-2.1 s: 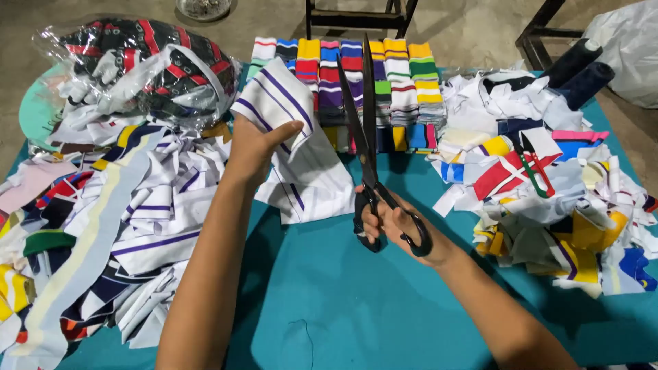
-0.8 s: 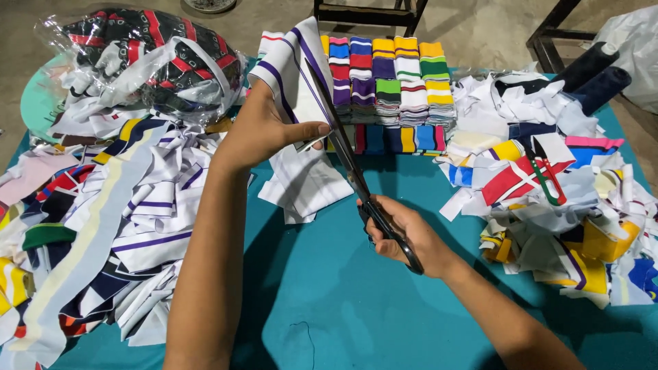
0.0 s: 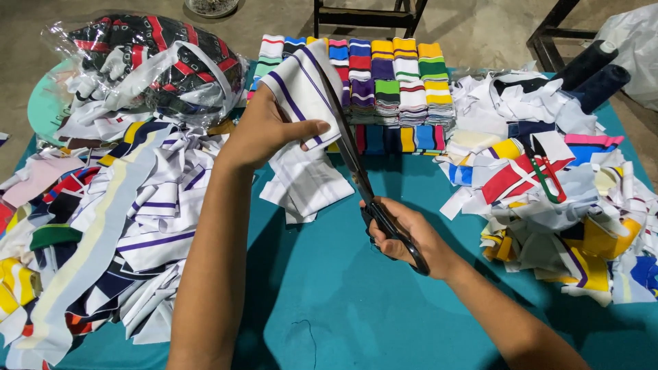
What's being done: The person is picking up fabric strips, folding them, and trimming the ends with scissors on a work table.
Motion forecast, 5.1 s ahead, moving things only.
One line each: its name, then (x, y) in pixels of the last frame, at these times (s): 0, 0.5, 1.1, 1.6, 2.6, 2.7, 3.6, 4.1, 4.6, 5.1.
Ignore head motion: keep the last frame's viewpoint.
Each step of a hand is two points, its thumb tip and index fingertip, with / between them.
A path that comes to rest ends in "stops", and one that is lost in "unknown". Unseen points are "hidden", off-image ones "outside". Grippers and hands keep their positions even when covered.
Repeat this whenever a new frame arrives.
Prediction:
left hand: (331, 130)/(309, 77) (338, 139)/(308, 71) (337, 147)/(309, 71) (336, 139)/(306, 64) (334, 141)/(308, 66) (334, 140)/(306, 64) (334, 145)/(313, 58) (334, 155)/(311, 63) (328, 154)/(309, 71) (329, 152)/(311, 67)
right hand: (369, 245)/(361, 201) (373, 259)/(356, 210) (371, 255)/(362, 206) (368, 258)/(360, 208) (366, 253)/(362, 211) (367, 252)/(362, 211) (369, 258)/(361, 213) (366, 256)/(361, 214) (366, 254)/(361, 214) (366, 248)/(365, 210)

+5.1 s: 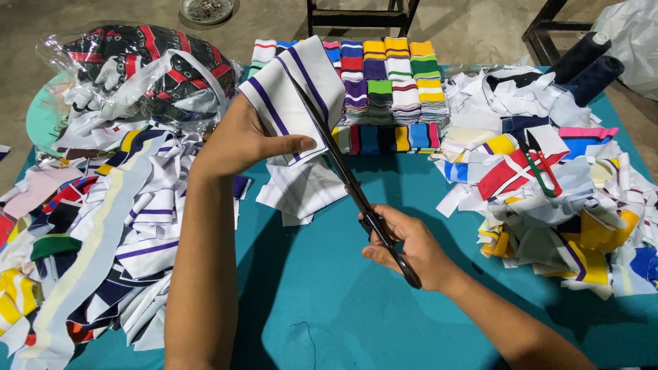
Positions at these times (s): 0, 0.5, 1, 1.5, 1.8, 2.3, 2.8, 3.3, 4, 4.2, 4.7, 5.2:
large black tailor scissors: (353, 186) (352, 186) (353, 185) (355, 187) (355, 188) (352, 186) (354, 186) (358, 220) (531, 122) (631, 140) (637, 174) (647, 220)
white fabric strip with purple stripes: (295, 109) (294, 108) (299, 109) (303, 113) (302, 112) (301, 113) (290, 114) (238, 108) (265, 139) (274, 159) (284, 164) (292, 172)
left hand: (320, 153)/(300, 70) (316, 137)/(302, 79) (324, 144)/(306, 67) (323, 154)/(307, 75) (319, 151)/(306, 77) (316, 154)/(307, 82) (315, 154)/(303, 84) (223, 66)/(231, 46) (268, 113)/(279, 123) (281, 133)/(268, 152) (289, 145)/(252, 145) (299, 161)/(263, 166)
right hand: (362, 248)/(361, 210) (362, 246)/(360, 211) (360, 253)/(361, 210) (362, 252)/(361, 211) (362, 248)/(361, 212) (362, 244)/(359, 212) (367, 248)/(363, 212) (390, 264)/(374, 211) (522, 177)/(548, 129) (599, 183)/(628, 162) (615, 212)/(622, 194) (538, 170)/(550, 165)

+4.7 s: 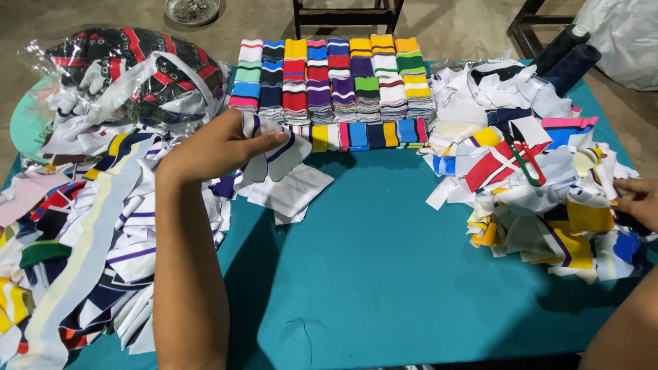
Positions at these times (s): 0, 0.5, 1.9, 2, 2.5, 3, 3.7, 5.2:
large black tailor scissors: (622, 158) (631, 200) stops
white fabric strip with purple stripes: (278, 159) (286, 167) (322, 175) (323, 176) (329, 179) (313, 166) (327, 173) (324, 172)
red and green thread snips: (523, 155) (521, 153) (386, 170) (386, 168) (394, 164) (376, 170) (351, 175) (349, 179)
left hand: (282, 140)/(245, 142) (293, 156)/(257, 162) (345, 185)/(330, 164) (344, 183)/(330, 164) (349, 181)/(303, 128) (330, 169)/(319, 134) (345, 184)/(330, 139) (342, 183)/(323, 138)
right hand: (603, 199)/(609, 180) (528, 159)/(540, 153) (356, 172)/(357, 174) (354, 171)/(354, 173) (360, 170)/(359, 174) (364, 173)/(362, 165) (354, 174)/(355, 207) (353, 175)/(358, 208)

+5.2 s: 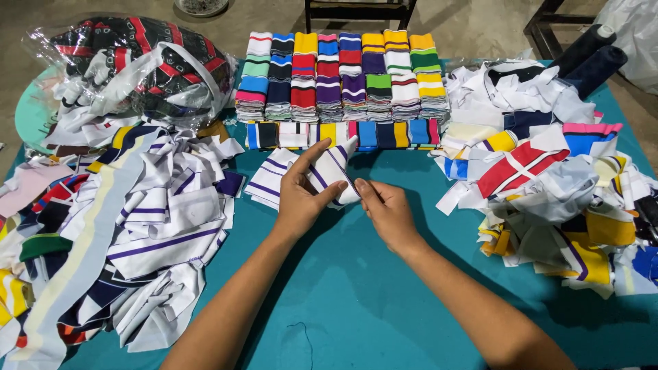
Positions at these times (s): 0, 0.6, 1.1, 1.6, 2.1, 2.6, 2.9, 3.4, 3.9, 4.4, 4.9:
white fabric strip with purple stripes: (328, 173) (329, 173) (330, 173) (334, 177) (334, 176) (336, 178) (330, 174) (337, 183) (349, 190) (357, 192) (345, 199)
red and green thread snips: (353, 184) (354, 184) (353, 184) (355, 182) (356, 180) (356, 181) (368, 179) (386, 176) (397, 165) (402, 162) (379, 175)
left hand: (346, 184)/(328, 138) (348, 187)/(329, 138) (350, 189)/(332, 139) (353, 191)/(338, 142) (357, 197)/(341, 147) (356, 198)/(343, 147) (351, 192)/(333, 140) (358, 197)/(344, 148) (353, 192)/(342, 154) (355, 184)/(349, 203) (346, 185)/(340, 160)
right hand: (357, 177)/(362, 210) (357, 176)/(362, 210) (356, 178)/(359, 210) (357, 176)/(359, 208) (357, 173)/(361, 209) (357, 173)/(361, 208) (370, 172)/(364, 188) (362, 182)/(365, 181) (376, 182)/(366, 167) (384, 187)/(371, 166) (359, 194)/(357, 186)

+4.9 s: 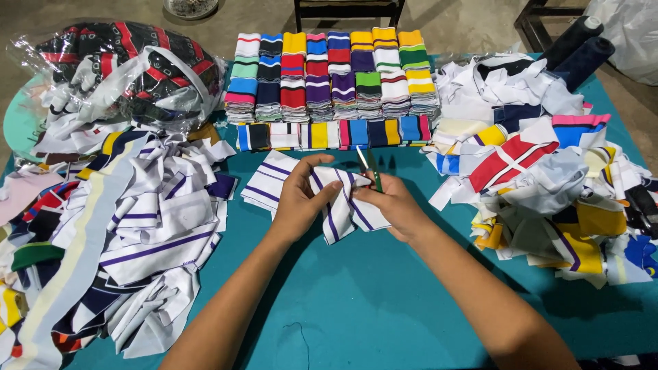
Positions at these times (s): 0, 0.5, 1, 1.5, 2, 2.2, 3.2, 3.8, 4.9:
white fabric strip with purple stripes: (337, 197) (332, 195) (331, 171) (328, 177) (325, 171) (323, 169) (324, 181) stops
red and green thread snips: (371, 173) (370, 173) (387, 166) (379, 168) (374, 168) (370, 170) (344, 183) (346, 179) (346, 177)
left hand: (338, 183)/(331, 158) (323, 171)/(327, 152) (342, 175)/(345, 185) (346, 187)/(314, 138) (334, 176)/(326, 145) (335, 180)/(320, 139) (343, 192)/(327, 149) (347, 193)/(329, 150) (351, 197)/(332, 152)
right hand: (352, 192)/(350, 183) (345, 186)/(350, 187) (358, 172)/(367, 176) (353, 175)/(350, 170) (384, 165)/(362, 184) (356, 180)/(350, 207) (349, 176)/(354, 215) (348, 176)/(351, 208) (349, 174)/(353, 208)

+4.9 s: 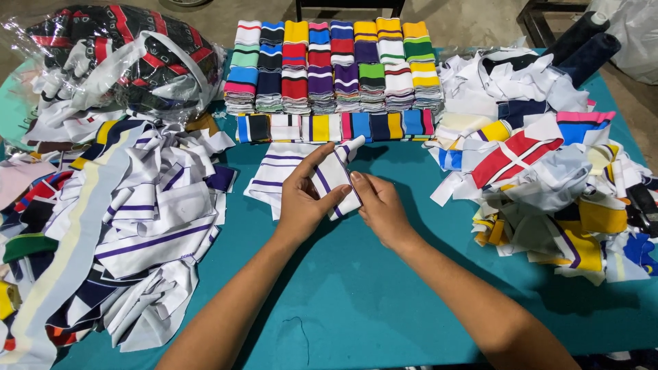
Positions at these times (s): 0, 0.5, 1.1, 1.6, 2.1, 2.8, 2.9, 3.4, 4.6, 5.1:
white fabric strip with purple stripes: (330, 175) (331, 174) (334, 180) (336, 180) (336, 181) (325, 177) (327, 179) (328, 165) (412, 165) (344, 186)
red and green thread snips: (349, 171) (350, 170) (353, 172) (355, 171) (356, 170) (388, 165) (392, 165) (391, 163) (533, 67) (424, 123)
left hand: (353, 191)/(334, 145) (355, 194)/(335, 143) (358, 200)/(339, 147) (359, 202)/(341, 147) (360, 205)/(344, 148) (351, 195)/(328, 140) (353, 203)/(333, 144) (346, 188)/(339, 152) (320, 172)/(334, 161) (254, 130)/(265, 124)
right hand: (351, 168)/(355, 202) (351, 166)/(354, 201) (350, 163)/(354, 200) (354, 165)/(356, 199) (356, 165)/(357, 199) (373, 165)/(364, 180) (375, 159)/(369, 170) (367, 165)/(373, 173) (490, 91)/(458, 23) (399, 133)/(371, 99)

